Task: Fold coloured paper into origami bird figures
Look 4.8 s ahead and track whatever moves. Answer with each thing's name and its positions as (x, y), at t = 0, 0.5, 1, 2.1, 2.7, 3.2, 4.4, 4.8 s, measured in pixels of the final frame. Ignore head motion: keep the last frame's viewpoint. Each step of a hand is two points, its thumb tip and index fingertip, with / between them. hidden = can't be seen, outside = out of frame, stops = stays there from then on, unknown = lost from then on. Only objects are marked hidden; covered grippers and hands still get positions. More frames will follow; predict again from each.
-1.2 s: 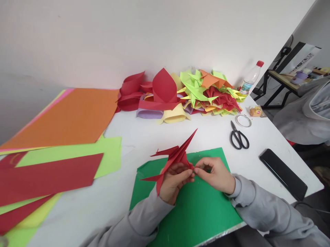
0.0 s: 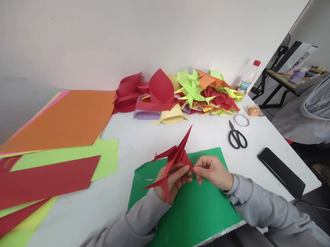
red origami figure: (176, 156) (179, 154) (185, 154) (184, 155) (186, 154) (186, 152) (188, 152) (191, 157)
left hand: (191, 167)/(186, 167) (190, 166)/(186, 166) (191, 168)/(189, 169) (193, 175)/(190, 171) (192, 174)/(188, 168) (190, 170)/(186, 166) (193, 170)/(187, 165) (191, 167)/(185, 166)

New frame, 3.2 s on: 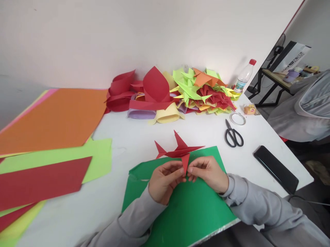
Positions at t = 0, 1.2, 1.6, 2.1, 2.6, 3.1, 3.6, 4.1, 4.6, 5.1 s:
red origami figure: (182, 152) (183, 152) (187, 157) (186, 153) (184, 152) (184, 152) (186, 152) (187, 158) (190, 153) (186, 162)
left hand: (186, 169)/(182, 165) (189, 169)/(183, 164) (187, 167)/(181, 166) (187, 167)/(180, 166) (184, 166)/(178, 164) (184, 166)/(178, 164) (177, 169)/(174, 165) (179, 173)/(176, 169) (187, 170)/(186, 161) (187, 165)/(188, 168)
right hand: (186, 170)/(187, 173) (186, 171)/(189, 173) (189, 170)/(195, 174) (185, 173)/(191, 178) (187, 176)/(186, 175) (192, 172)/(183, 170) (220, 132)/(214, 136) (196, 160)/(197, 161) (200, 158)/(197, 160) (186, 179)/(187, 175)

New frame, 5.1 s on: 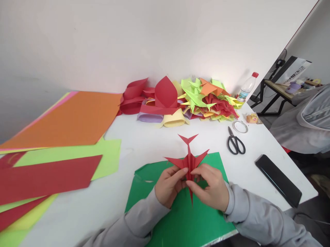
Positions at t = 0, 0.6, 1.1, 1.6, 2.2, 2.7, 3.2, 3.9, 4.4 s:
red origami figure: (190, 165) (191, 172) (192, 168) (191, 169) (193, 177) (192, 182) stops
left hand: (191, 169)/(191, 171) (192, 172)/(193, 174) (187, 170)/(192, 170) (190, 177)/(188, 171) (180, 158)/(179, 160) (182, 163)/(187, 163) (183, 161)/(184, 165) (181, 164)/(186, 166) (182, 164)/(184, 160)
right hand: (189, 183)/(190, 178) (199, 165)/(199, 163) (197, 166)/(199, 164) (195, 172)/(196, 168) (199, 172)/(201, 167) (197, 180)/(198, 173) (197, 179)/(197, 173) (196, 180)/(197, 176) (198, 178)/(199, 173)

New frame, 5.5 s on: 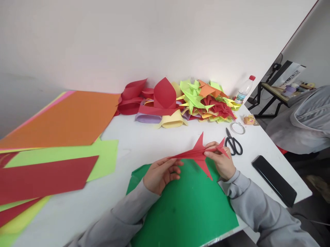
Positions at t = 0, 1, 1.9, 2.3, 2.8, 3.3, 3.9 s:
red origami figure: (197, 154) (193, 159) (196, 159) (192, 158) (244, 89) (219, 91) (216, 90)
left hand: (181, 159)/(180, 161) (181, 162)/(178, 159) (180, 163)/(177, 168) (174, 156)/(171, 163) (164, 148)/(166, 153) stops
right hand: (204, 153)/(205, 152) (199, 159)/(200, 156) (202, 157)/(206, 159) (202, 159)/(204, 158) (247, 93)/(244, 99) (229, 89)/(230, 88) (203, 148)/(200, 148)

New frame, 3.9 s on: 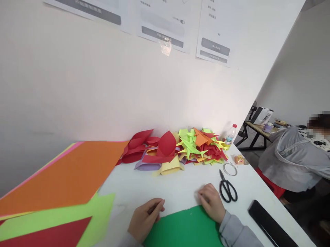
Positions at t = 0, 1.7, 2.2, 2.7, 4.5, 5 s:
orange paper sheet: (77, 174) (78, 173) (79, 171) (83, 169) (178, 239) (176, 239)
pile of red and green paper strips: (57, 230) (57, 230) (57, 230) (57, 230) (57, 230) outside
left hand: (166, 200)/(166, 206) (73, 197)/(73, 197) (76, 191)/(52, 213) (77, 191)/(79, 178) unknown
right hand: (201, 196)/(198, 195) (198, 206)/(192, 203) (197, 206)/(191, 203) (197, 206)/(192, 203) (208, 196)/(204, 195) (210, 194)/(206, 190)

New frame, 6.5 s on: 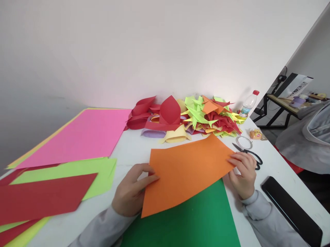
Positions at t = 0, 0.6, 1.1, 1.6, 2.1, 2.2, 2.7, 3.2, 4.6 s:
orange paper sheet: (186, 172) (181, 169) (186, 169) (183, 160) (186, 168) (186, 169) (186, 166) (187, 163) (192, 171)
left hand: (155, 180)/(158, 179) (146, 172)/(148, 173) (146, 166)/(147, 165) unknown
right hand: (233, 165)/(228, 163) (225, 165)/(225, 156) (235, 159)/(221, 166) (223, 161)/(222, 163) (223, 161)/(229, 168) (221, 162)/(225, 167) (220, 162)/(223, 156) (221, 161)/(226, 154) (226, 167)/(224, 164)

